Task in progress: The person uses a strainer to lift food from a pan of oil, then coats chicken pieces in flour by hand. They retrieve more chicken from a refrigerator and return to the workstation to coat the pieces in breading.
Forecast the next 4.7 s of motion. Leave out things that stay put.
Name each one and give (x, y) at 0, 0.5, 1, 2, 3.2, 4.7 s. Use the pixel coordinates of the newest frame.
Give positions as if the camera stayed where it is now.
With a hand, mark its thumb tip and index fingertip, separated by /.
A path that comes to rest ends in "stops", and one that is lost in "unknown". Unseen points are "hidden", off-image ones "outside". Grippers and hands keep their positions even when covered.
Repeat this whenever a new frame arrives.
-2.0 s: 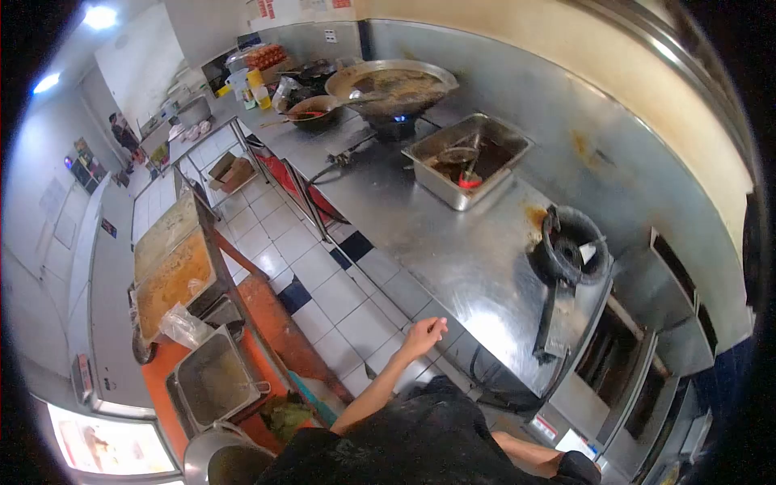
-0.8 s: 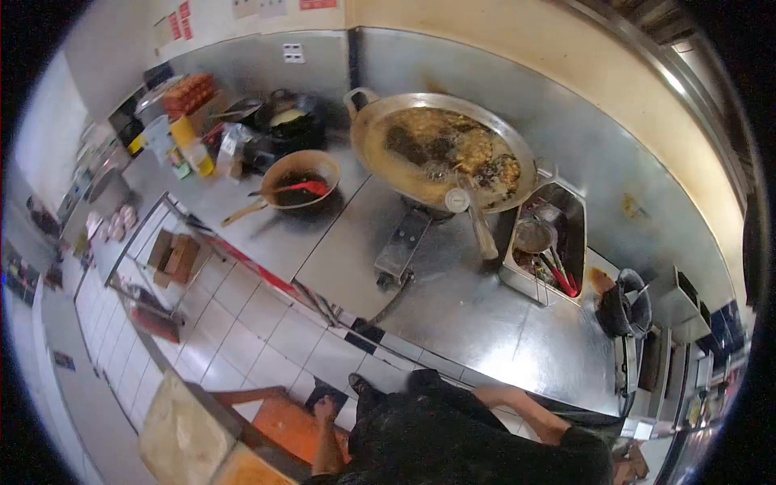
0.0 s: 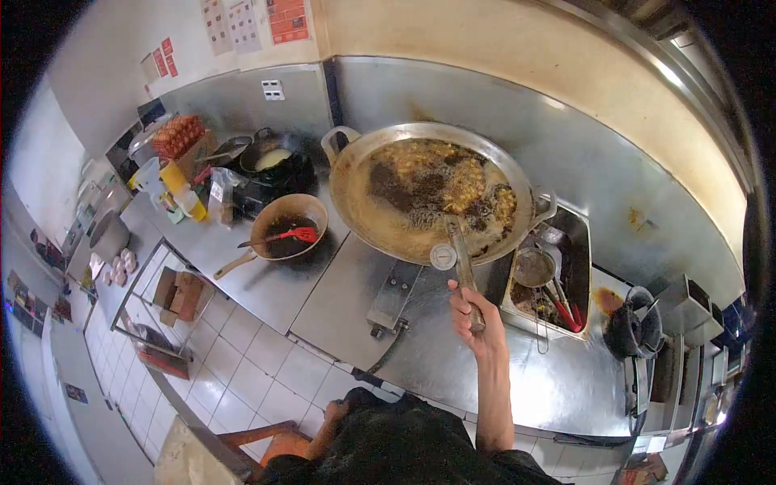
long-handled metal strainer: (451, 218) (444, 201) (440, 194) (424, 195) (417, 191) (440, 239)
left hand: (347, 396)/(343, 399) (337, 380)/(338, 383) (339, 382)/(338, 380) (340, 367)/(338, 371) (327, 380)/(326, 386) (381, 397)/(381, 397)
right hand: (471, 285)/(454, 282) (464, 286)/(449, 281) (444, 294)/(431, 287) (464, 285)/(444, 279) (445, 271)/(423, 264) (454, 413)/(461, 412)

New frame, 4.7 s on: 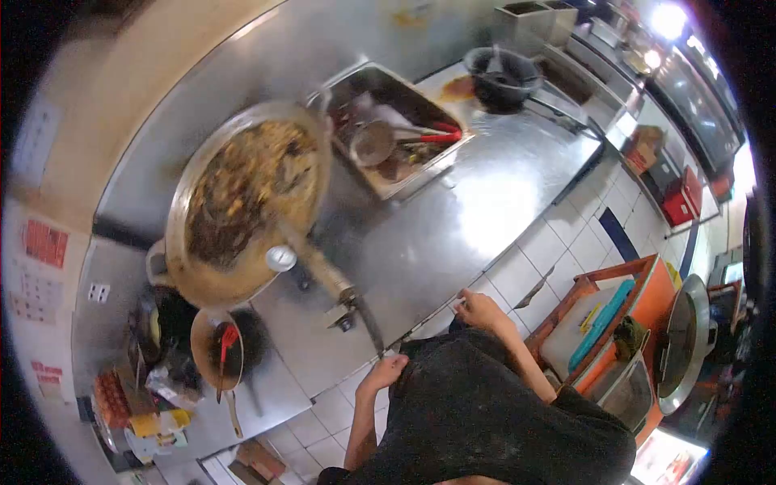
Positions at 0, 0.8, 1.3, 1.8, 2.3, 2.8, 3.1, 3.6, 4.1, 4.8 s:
left hand: (407, 357)/(408, 355) (497, 225)/(510, 233) (550, 423)/(545, 422) outside outside outside outside outside outside outside
right hand: (458, 303)/(463, 294) (539, 384)/(539, 387) (419, 451)/(419, 450) outside outside outside outside outside outside outside

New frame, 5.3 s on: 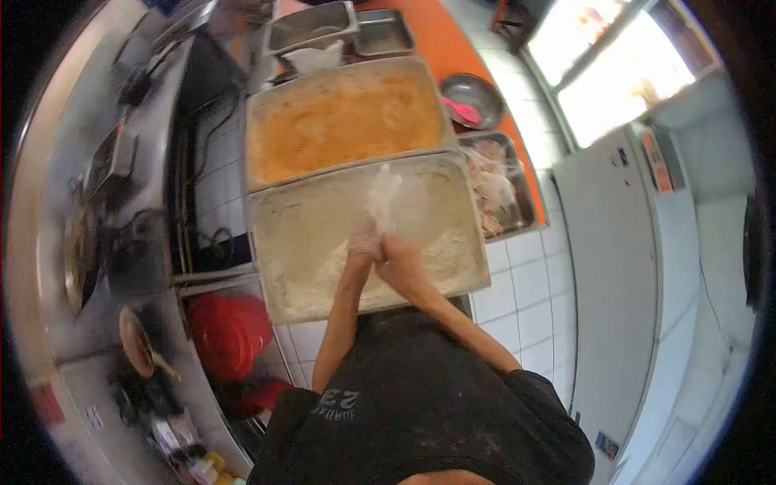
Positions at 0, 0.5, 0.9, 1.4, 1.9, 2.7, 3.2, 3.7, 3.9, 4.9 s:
flour-coated chicken pieces: (343, 253) (343, 253) (343, 253) (343, 253) (343, 253) (343, 253) (366, 236) (375, 231) (360, 243) (363, 248)
left hand: (366, 220)/(373, 210) (336, 212)/(356, 205) (388, 210)/(398, 205) (351, 226)/(348, 226) (380, 239)/(380, 235) (403, 260)/(400, 254) (362, 242)/(353, 222) (370, 238)/(365, 217) (353, 251)/(353, 229) (327, 256)/(326, 242)
right hand: (378, 249)/(383, 243) (459, 207)/(463, 207) (480, 193)/(482, 187) (393, 234)/(404, 224) (385, 217)/(379, 224) (382, 208)/(362, 212) (388, 223)/(385, 218) (385, 222)/(380, 213) (374, 227)/(372, 215) (387, 237)/(387, 236)

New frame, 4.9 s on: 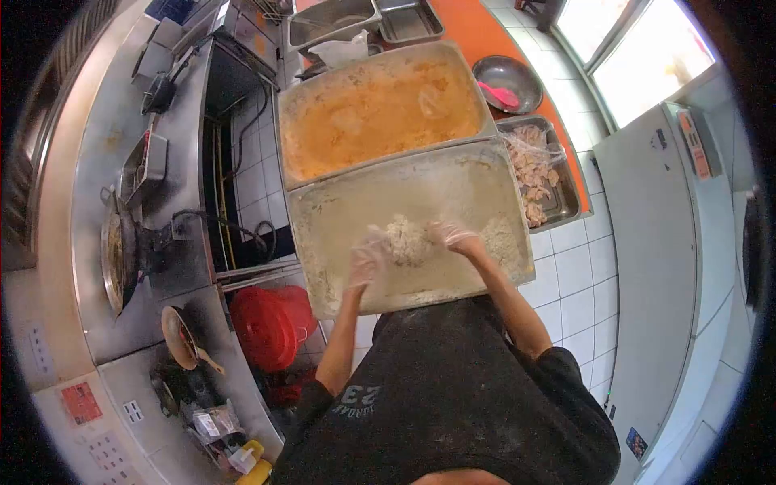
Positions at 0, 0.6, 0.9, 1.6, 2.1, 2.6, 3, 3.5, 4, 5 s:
left hand: (370, 249)/(368, 234) (398, 233)/(395, 230) (378, 226)/(377, 219) (405, 257)/(394, 228) (395, 246)/(387, 226) (402, 253)/(393, 227) (394, 254)/(395, 232) (375, 234)/(376, 234) (386, 251)/(379, 240) (397, 225)/(401, 220)
right hand: (430, 229)/(430, 228) (418, 226)/(416, 224) (432, 217)/(433, 218) (442, 217)/(439, 216) (446, 216)/(447, 213) (445, 212)/(447, 213) (437, 217)/(436, 218) (438, 223)/(436, 220) (431, 238)/(428, 233) (437, 221)/(433, 215)

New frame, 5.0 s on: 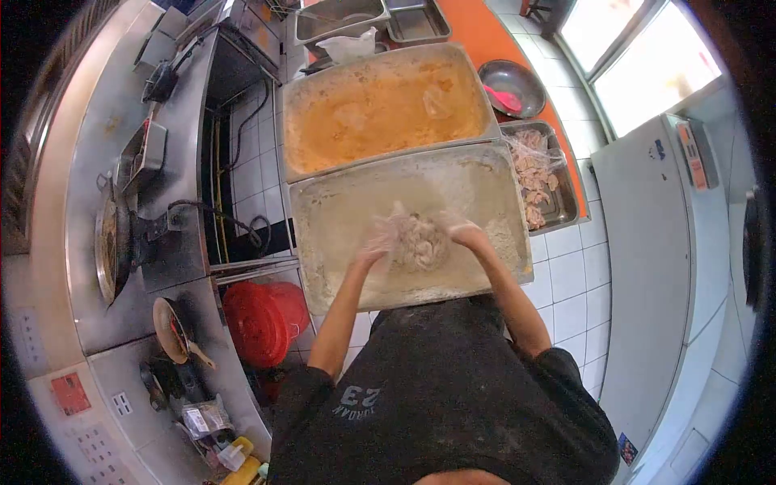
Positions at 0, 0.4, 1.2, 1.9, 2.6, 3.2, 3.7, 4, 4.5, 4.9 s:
flour-coated chicken pieces: (420, 240) (418, 241) (414, 248) (418, 228) (414, 232) (408, 230) (414, 236) (405, 224) (414, 240) (416, 253)
left hand: (397, 222)/(401, 217) (376, 238)/(376, 242) (378, 243)/(376, 234) (394, 224)/(394, 215) (403, 241)/(401, 225) (380, 226)/(379, 224) (386, 240)/(385, 239) (369, 216)/(372, 227) (384, 235)/(380, 228) (385, 259)/(390, 252)
right hand: (437, 221)/(433, 215) (447, 232)/(441, 226) (444, 232)/(443, 233) (433, 219)/(426, 213) (432, 231)/(427, 229) (445, 222)/(439, 215) (437, 234)/(434, 231) (430, 214)/(429, 210) (448, 217)/(445, 207) (421, 231)/(415, 222)

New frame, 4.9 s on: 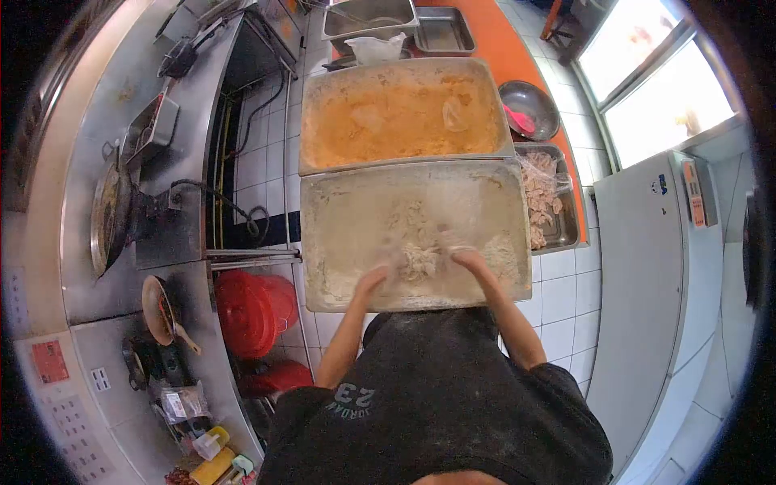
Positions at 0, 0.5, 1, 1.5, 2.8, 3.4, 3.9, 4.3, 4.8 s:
flour-coated chicken pieces: (418, 259) (415, 236) (416, 224) (430, 224) (400, 223) (410, 230) (406, 235) (415, 239) (419, 246)
left hand: (385, 263)/(391, 257) (405, 228)/(405, 225) (411, 213)/(412, 210) (423, 224)/(415, 198) (418, 237)/(413, 222) (402, 220)/(395, 210) (405, 249)/(402, 236) (407, 242)/(408, 222) (418, 248)/(423, 233)
right hand: (428, 238)/(423, 228) (427, 230)/(425, 225) (432, 215)/(425, 211) (447, 224)/(444, 214) (461, 231)/(455, 221) (411, 220)/(416, 221) (431, 231)/(422, 228) (427, 234)/(427, 234) (464, 232)/(457, 225)

